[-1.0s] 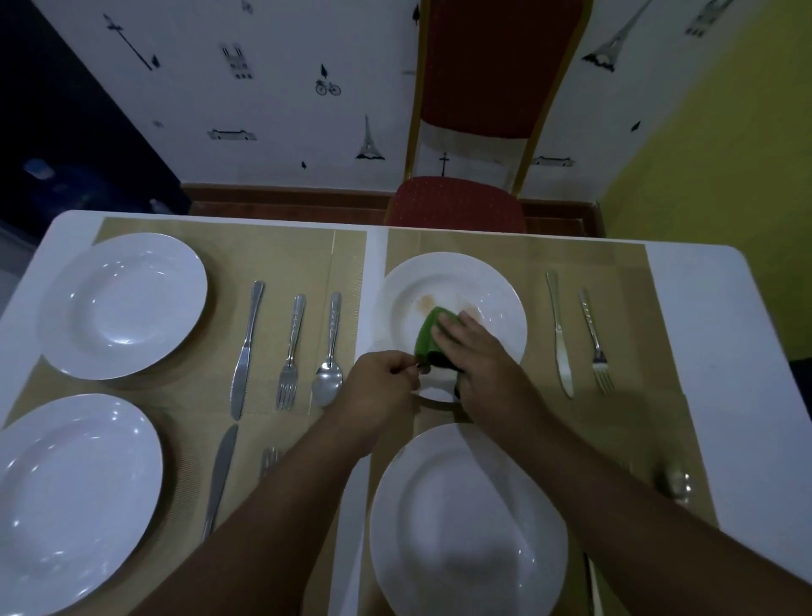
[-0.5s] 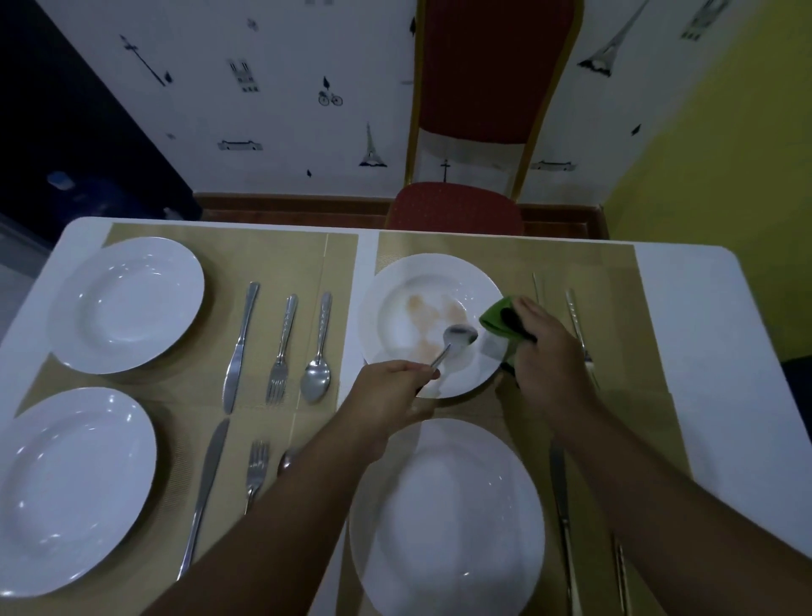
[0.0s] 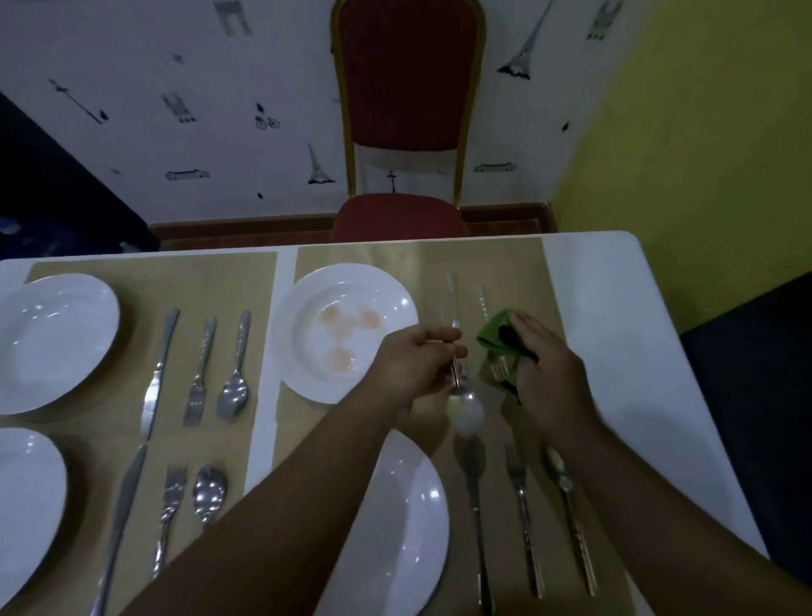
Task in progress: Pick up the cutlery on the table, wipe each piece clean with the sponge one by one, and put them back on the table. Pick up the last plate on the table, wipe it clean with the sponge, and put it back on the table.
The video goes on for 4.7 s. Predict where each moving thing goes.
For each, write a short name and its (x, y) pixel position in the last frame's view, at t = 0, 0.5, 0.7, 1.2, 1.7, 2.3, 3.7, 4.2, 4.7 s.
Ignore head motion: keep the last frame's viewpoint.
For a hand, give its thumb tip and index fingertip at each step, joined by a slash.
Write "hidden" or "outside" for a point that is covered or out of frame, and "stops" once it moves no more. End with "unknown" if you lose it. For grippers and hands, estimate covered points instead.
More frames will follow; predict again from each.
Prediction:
green and black sponge: (502, 338) (564, 344) (569, 345) (570, 340) (525, 330) (367, 370) (344, 423) (319, 464) (396, 501)
metal spoon: (461, 378) (526, 338) (528, 340) (536, 329) stops
white deep plate: (345, 333) (345, 333) (345, 333) (345, 333) (345, 333) (351, 328) (375, 468) (385, 472) (355, 472)
left hand: (456, 350)/(457, 341) (527, 315)/(522, 316) (530, 335)/(522, 306) (547, 351)/(535, 310) (500, 345)/(485, 304) (300, 368)/(304, 365) (257, 490)/(286, 476) (264, 499)/(299, 485) (252, 503)/(278, 496)
right hand: (529, 359)/(515, 311) (594, 367)/(578, 322) (597, 363)/(583, 322) (594, 355)/(587, 317) (552, 346)/(536, 306) (402, 385)/(377, 362) (372, 456)/(347, 389) (330, 490)/(311, 427) (412, 532)/(380, 470)

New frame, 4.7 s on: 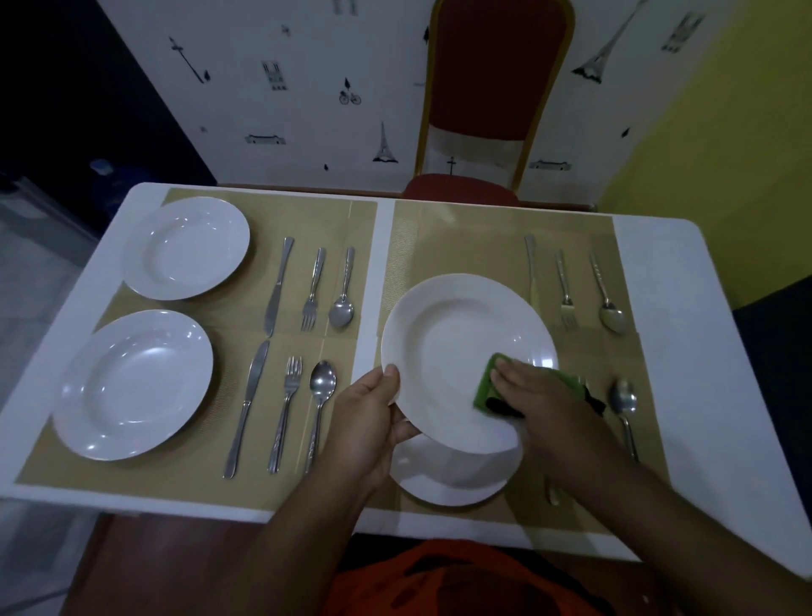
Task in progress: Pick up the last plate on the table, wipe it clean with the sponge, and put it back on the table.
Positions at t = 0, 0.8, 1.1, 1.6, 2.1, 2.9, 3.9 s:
green and black sponge: (502, 386) (437, 334) (496, 365) (491, 370) (462, 276) (442, 280) (739, 471)
white deep plate: (468, 362) (496, 361) (471, 352) (488, 334) (451, 267) (445, 270) (445, 270)
left hand: (394, 369)/(412, 367) (416, 369)/(439, 363) (400, 362)/(419, 358) (418, 346)/(434, 344) (394, 273)/(411, 281) (424, 296)/(409, 265) (677, 438)/(658, 390)
right hand: (514, 411)/(491, 361) (459, 357)/(444, 304) (522, 394)/(489, 342) (518, 390)/(479, 347) (488, 288)/(469, 257) (452, 300)/(443, 266) (709, 486)/(733, 447)

